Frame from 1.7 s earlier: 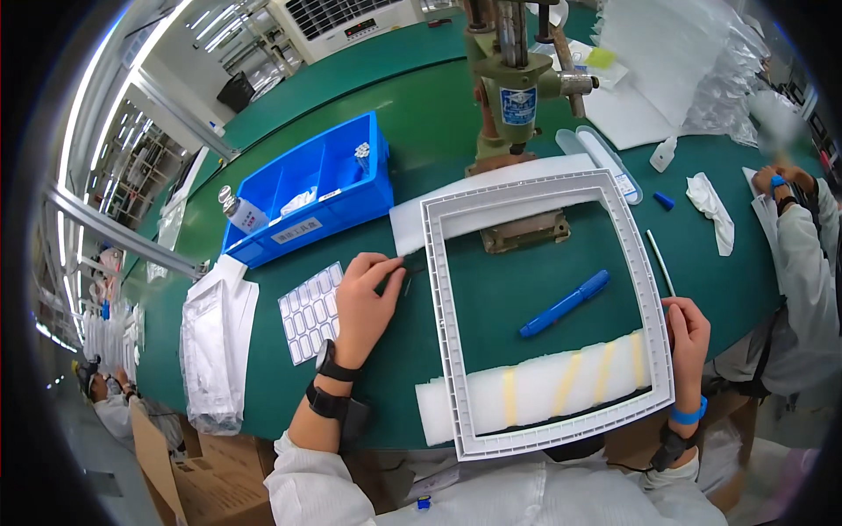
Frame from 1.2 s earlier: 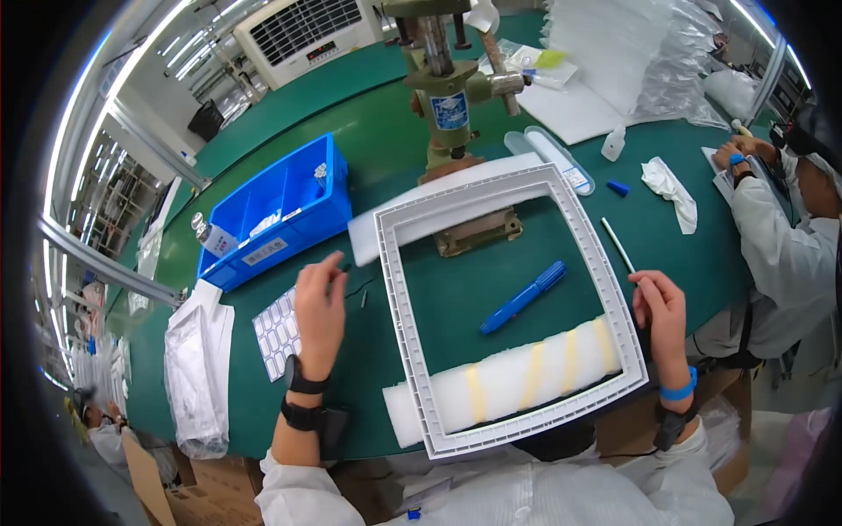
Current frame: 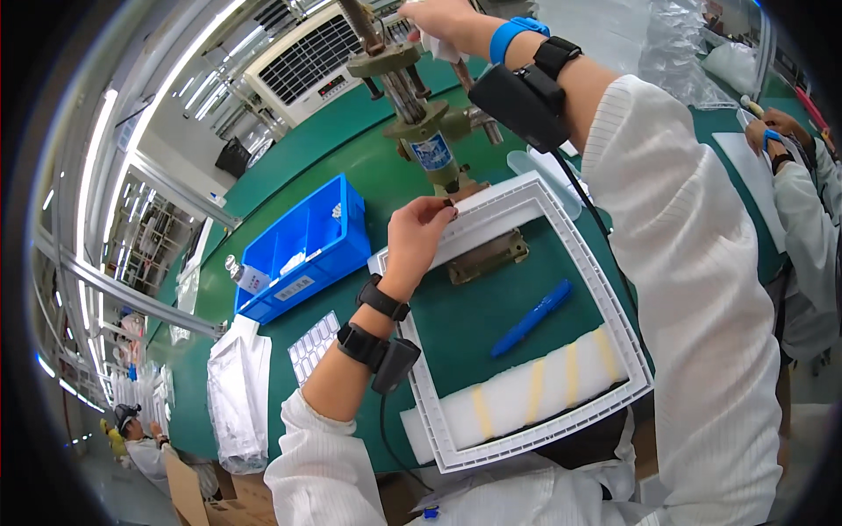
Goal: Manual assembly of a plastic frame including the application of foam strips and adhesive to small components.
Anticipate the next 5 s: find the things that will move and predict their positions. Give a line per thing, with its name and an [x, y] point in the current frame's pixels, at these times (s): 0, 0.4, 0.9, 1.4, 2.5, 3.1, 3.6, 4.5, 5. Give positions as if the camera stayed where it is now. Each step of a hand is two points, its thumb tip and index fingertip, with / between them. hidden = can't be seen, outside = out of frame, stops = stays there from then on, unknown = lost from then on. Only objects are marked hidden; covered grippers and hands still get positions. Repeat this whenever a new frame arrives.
press lever with white-wrapped grip: [451, 55] [468, 115] [474, 138] [469, 133] [465, 129] [473, 140] [484, 147] [483, 164] [487, 177]
right hand: [399, 27]/[406, 23] outside outside outside outside [454, 14]/outside [470, 39]/[478, 2] [501, 87]/[518, 51] [508, 105]/[528, 77]

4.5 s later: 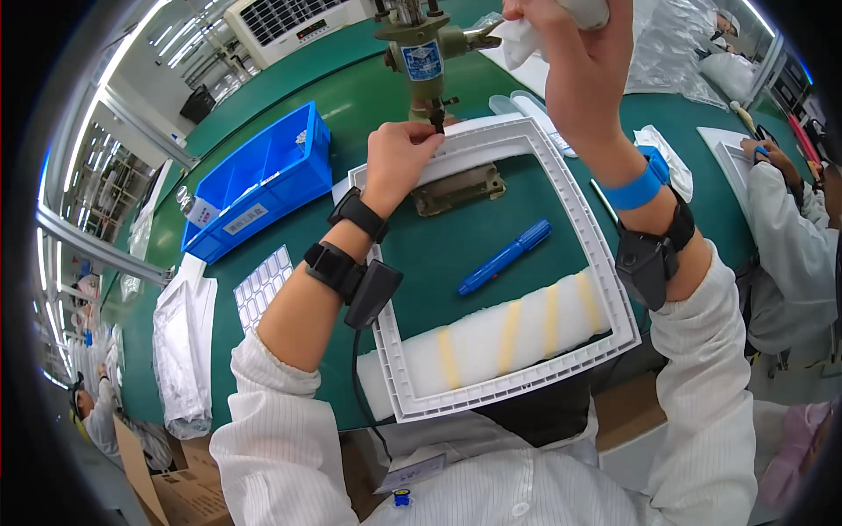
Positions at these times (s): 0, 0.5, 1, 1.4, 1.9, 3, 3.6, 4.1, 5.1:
press lever with white-wrapped grip: [518, 34] [519, 47] [509, 18] [507, 20] [512, 20] [521, 25] [523, 39] [516, 32] [530, 50]
right hand: outside [534, 15]/outside outside outside outside outside [538, 9]/outside outside [543, 29]/[557, 10]

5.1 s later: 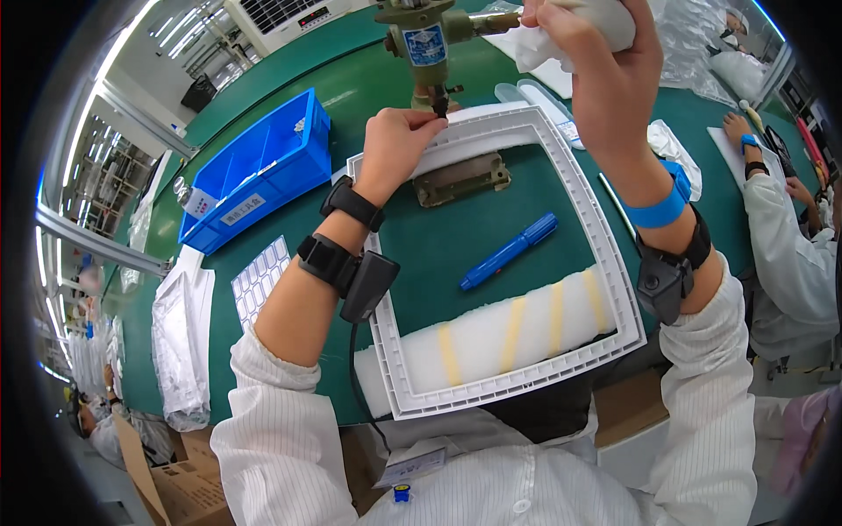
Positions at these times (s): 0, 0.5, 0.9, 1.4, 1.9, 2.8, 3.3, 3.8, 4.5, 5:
press lever with white-wrapped grip: [539, 34] [539, 61] [537, 23] [537, 49] [536, 66] [532, 73] [530, 84] [525, 97] [523, 86] [521, 98]
right hand: [555, 13]/outside [555, 88]/[572, 73] [554, 7]/outside [566, 70]/[563, 49] [558, 112]/[567, 101] [565, 138]/[554, 129] [557, 169]/[557, 176] [538, 183]/[540, 184] [550, 191]/[550, 184] [531, 201]/[540, 190]

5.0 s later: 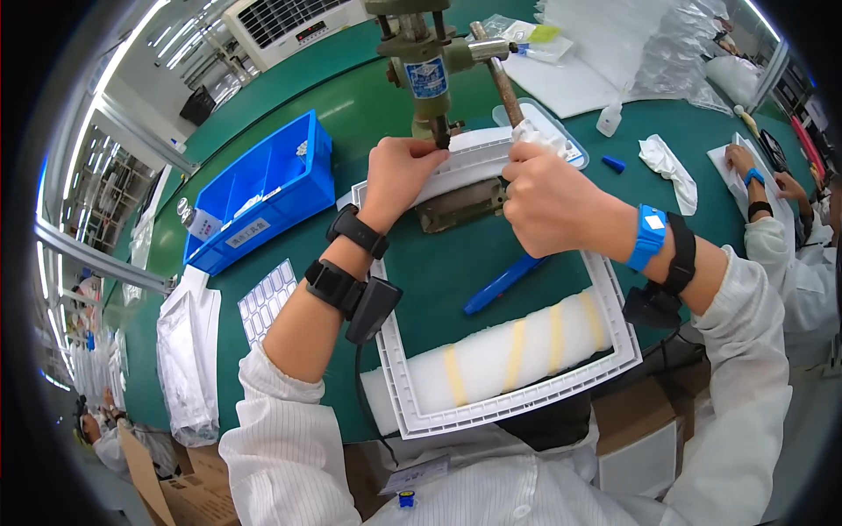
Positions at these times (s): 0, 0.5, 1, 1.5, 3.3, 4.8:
white rectangular plastic frame: [496, 281] [496, 281] [496, 281] [496, 281] [483, 267] [488, 261]
press lever with white-wrapped grip: [520, 124] [520, 115] outside outside outside [457, 6]
small thin black tool: [442, 146] [442, 147] [443, 141] [379, 177] [357, 395] [427, 153]
left hand: [444, 157]/[433, 149] [444, 155]/[436, 146] [439, 149]/[432, 143] [380, 177]/[385, 173] [363, 401]/[363, 394] [433, 153]/[430, 150]
right hand: [530, 226]/[538, 215] [536, 213]/[540, 213] outside [674, 230]/[658, 208] [548, 142]/[547, 147] outside

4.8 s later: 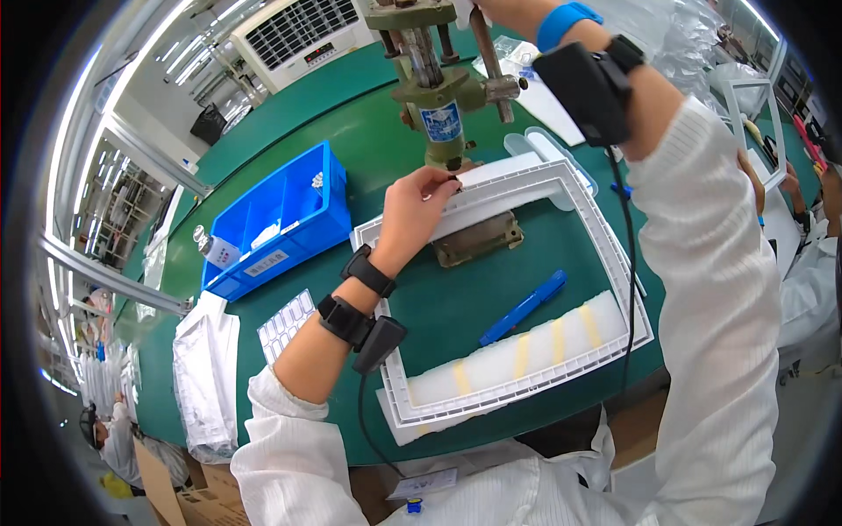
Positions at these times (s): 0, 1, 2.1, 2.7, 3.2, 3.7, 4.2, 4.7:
press lever with white-wrapped grip: [482, 34] [577, 120] [566, 149] [569, 186] [593, 184] [589, 168] [561, 175] [567, 179]
small thin black tool: [453, 181] [461, 180] [462, 173] [461, 174] [466, 173] [466, 172] [462, 172] [469, 169]
right hand: outside outside outside [587, 2]/outside [603, 59]/[607, 32] [603, 116]/[620, 99] [577, 9]/[573, 1] [577, 11]/[576, 3]

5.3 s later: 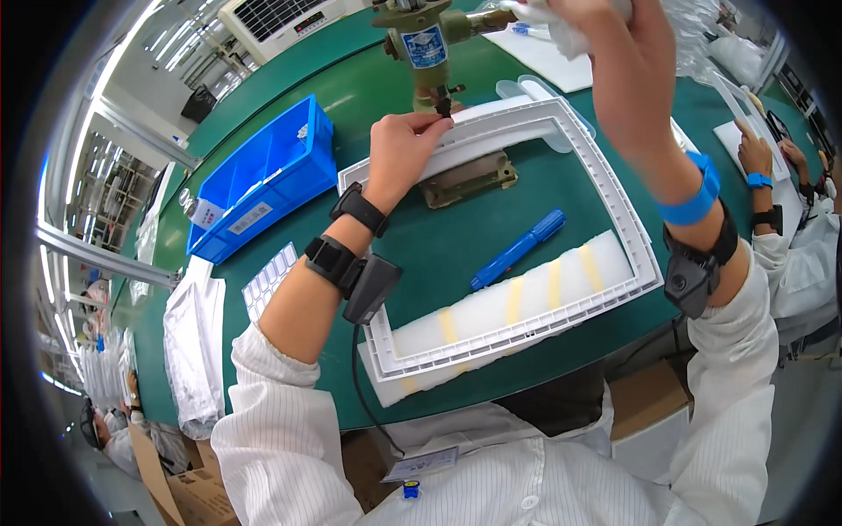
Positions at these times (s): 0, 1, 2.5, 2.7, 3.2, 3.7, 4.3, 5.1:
press lever with white-wrapped grip: [542, 16] [534, 54] [530, 95] [526, 95] [531, 89] [529, 90] outside outside
small thin black tool: [446, 116] [447, 117] [448, 120] [445, 122] [447, 116] [448, 117] [449, 118] [360, 158]
left hand: [450, 122]/[438, 116] [451, 124]/[440, 121] [454, 127]/[440, 123] [452, 128]/[437, 124] [454, 125]/[441, 120] [451, 126]/[443, 121] [453, 124]/[446, 118] [358, 158]/[362, 164]
right hand: outside [582, 114]/[575, 108] [532, 186]/[540, 186] [530, 189]/[538, 186] [531, 181]/[539, 181] [531, 178]/[542, 182] unknown

